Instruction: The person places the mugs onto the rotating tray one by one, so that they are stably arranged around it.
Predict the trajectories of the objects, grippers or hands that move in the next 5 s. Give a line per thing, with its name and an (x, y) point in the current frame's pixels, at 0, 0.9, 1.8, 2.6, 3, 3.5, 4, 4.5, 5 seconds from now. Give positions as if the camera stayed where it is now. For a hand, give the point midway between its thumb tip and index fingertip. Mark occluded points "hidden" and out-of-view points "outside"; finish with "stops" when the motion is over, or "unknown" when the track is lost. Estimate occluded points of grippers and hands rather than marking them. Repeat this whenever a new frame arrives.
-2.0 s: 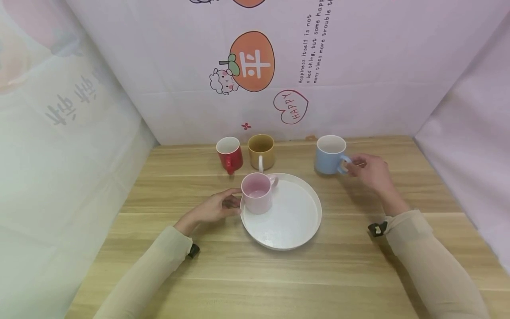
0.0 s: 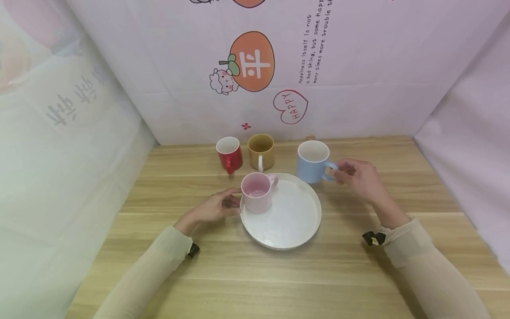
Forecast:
light blue mug: (313, 162) (303, 169) (294, 177) (291, 180) (288, 180) stops
right hand: (338, 170) (328, 178) (320, 185) (317, 188) (312, 188) (310, 190) (310, 190) (310, 188) (310, 186)

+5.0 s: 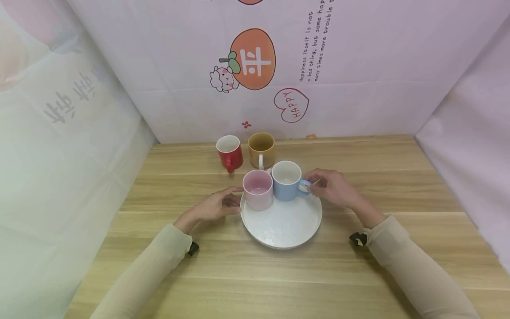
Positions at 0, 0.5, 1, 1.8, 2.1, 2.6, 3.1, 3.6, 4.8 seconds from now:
left hand: (248, 200) (248, 200) (248, 200) (248, 200) (245, 198) (240, 191) (235, 181) (229, 172) (234, 162)
right hand: (311, 185) (312, 182) (312, 181) (318, 180) (321, 182) (324, 183) (324, 189) (322, 192) (322, 194)

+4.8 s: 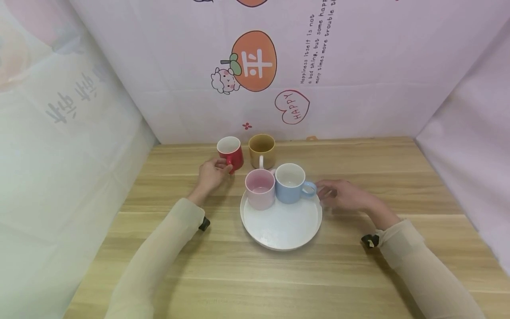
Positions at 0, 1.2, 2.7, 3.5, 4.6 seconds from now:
red mug: (230, 153) (231, 153) (230, 156) (228, 157) (224, 165)
left hand: (235, 163) (228, 161) (225, 162) (221, 164) (215, 171)

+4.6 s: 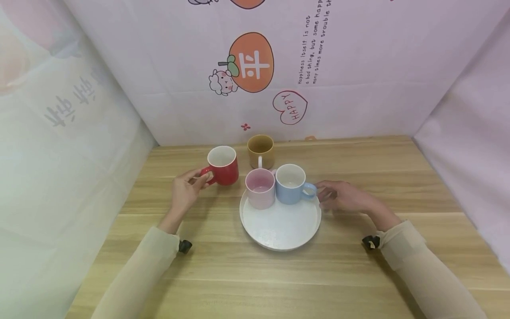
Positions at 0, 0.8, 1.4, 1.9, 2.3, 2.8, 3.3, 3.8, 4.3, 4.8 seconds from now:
red mug: (223, 166) (223, 173) (227, 182) (234, 188) (242, 195) (256, 201) (266, 203) (282, 207) (295, 209) (301, 212)
left hand: (213, 173) (210, 182) (213, 191) (219, 196) (226, 202) (239, 207) (250, 209) (266, 212) (280, 213) (286, 215)

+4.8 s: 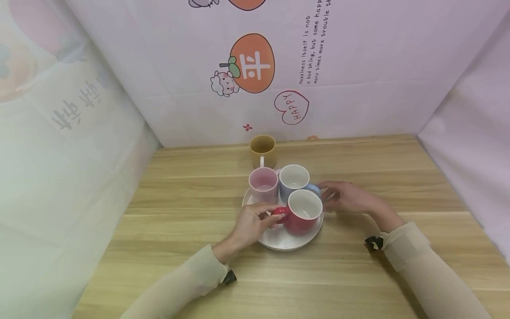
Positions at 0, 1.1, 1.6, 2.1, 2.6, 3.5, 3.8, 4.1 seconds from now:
left hand: (289, 215) (289, 216) (288, 219) (284, 223) (293, 231) (300, 234) (302, 235) (300, 231)

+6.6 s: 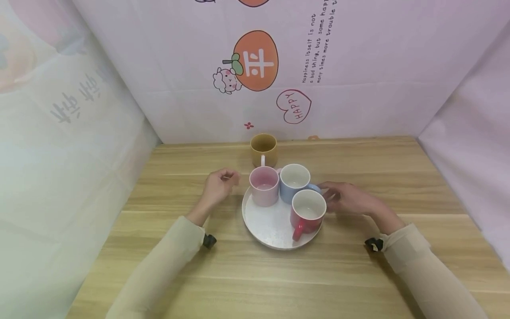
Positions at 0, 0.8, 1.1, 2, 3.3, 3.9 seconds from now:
left hand: (244, 175) (252, 166) (257, 163) (266, 161) (251, 157) (253, 157)

